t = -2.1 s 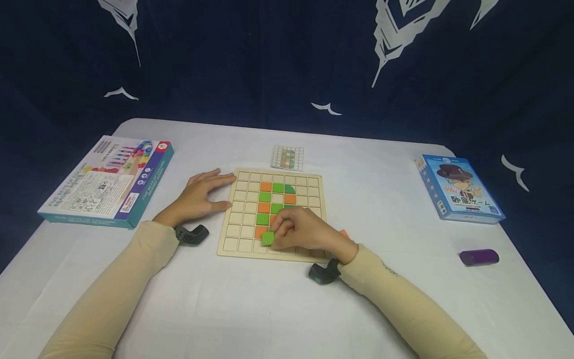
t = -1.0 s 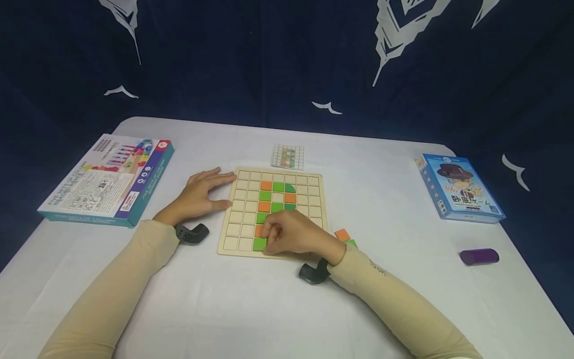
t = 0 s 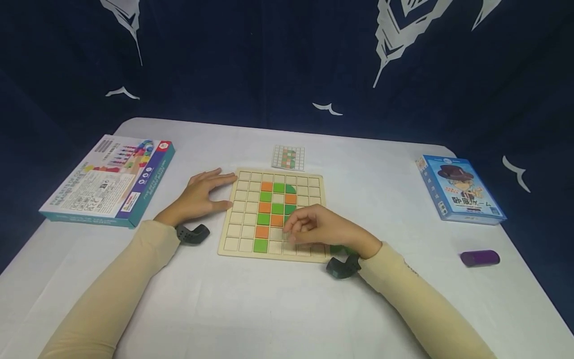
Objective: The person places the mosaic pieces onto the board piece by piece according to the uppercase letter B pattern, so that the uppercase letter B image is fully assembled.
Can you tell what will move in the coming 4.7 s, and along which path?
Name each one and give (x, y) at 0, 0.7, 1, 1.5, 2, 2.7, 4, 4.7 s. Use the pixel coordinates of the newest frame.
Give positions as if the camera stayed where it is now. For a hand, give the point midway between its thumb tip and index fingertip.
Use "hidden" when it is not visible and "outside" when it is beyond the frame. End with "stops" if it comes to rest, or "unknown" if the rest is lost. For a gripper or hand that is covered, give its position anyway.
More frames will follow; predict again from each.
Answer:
orange square tile: (343, 236) (343, 236) (343, 236) (343, 236) (342, 236) (341, 231) (327, 228) (304, 234)
right hand: (294, 238) (336, 224) (346, 223) (351, 228) (350, 234) (351, 231) (338, 230) (315, 237)

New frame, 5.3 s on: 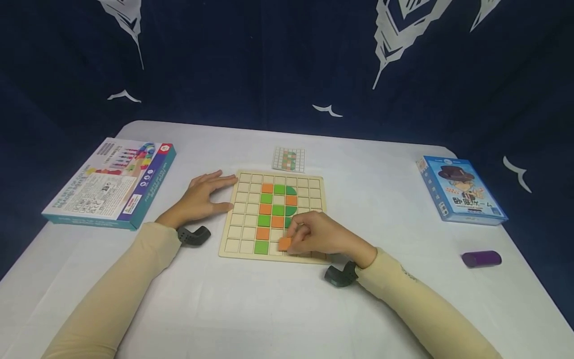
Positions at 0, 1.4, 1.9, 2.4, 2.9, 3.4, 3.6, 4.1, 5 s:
dark green quarter-circle tile: (337, 248) (337, 248) (337, 248) (337, 248) (337, 248) (337, 248) (337, 247) (337, 246) (331, 234)
right hand: (296, 247) (287, 251) (295, 245) (321, 239) (344, 238) (344, 245) (344, 248) (344, 248) (340, 231)

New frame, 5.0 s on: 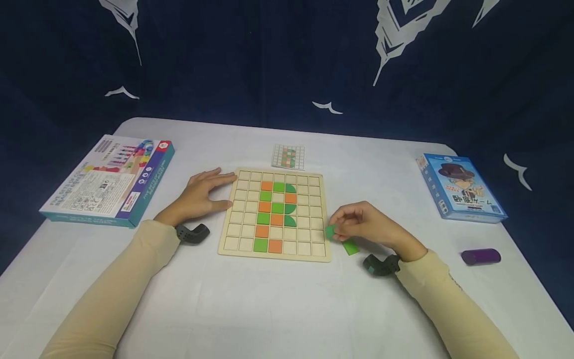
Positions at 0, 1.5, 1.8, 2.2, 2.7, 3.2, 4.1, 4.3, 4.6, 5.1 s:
dark green quarter-circle tile: (330, 232) (295, 243) (290, 246) stops
right hand: (339, 229) (308, 242) (302, 244) (301, 244) (301, 245) (309, 242) (349, 232) (354, 232) (356, 236) (361, 247)

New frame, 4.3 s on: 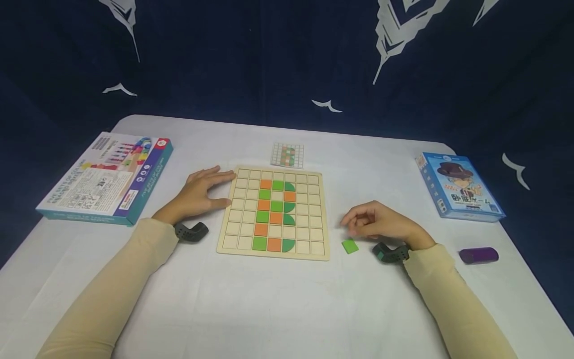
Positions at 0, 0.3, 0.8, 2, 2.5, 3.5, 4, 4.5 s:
light green square tile: (350, 245) (350, 245) (350, 246) (334, 234) (321, 228) (298, 230) (292, 231) (288, 231)
right hand: (353, 231) (355, 235) (360, 246) (347, 236) (333, 232) (311, 234) (305, 235) (302, 235)

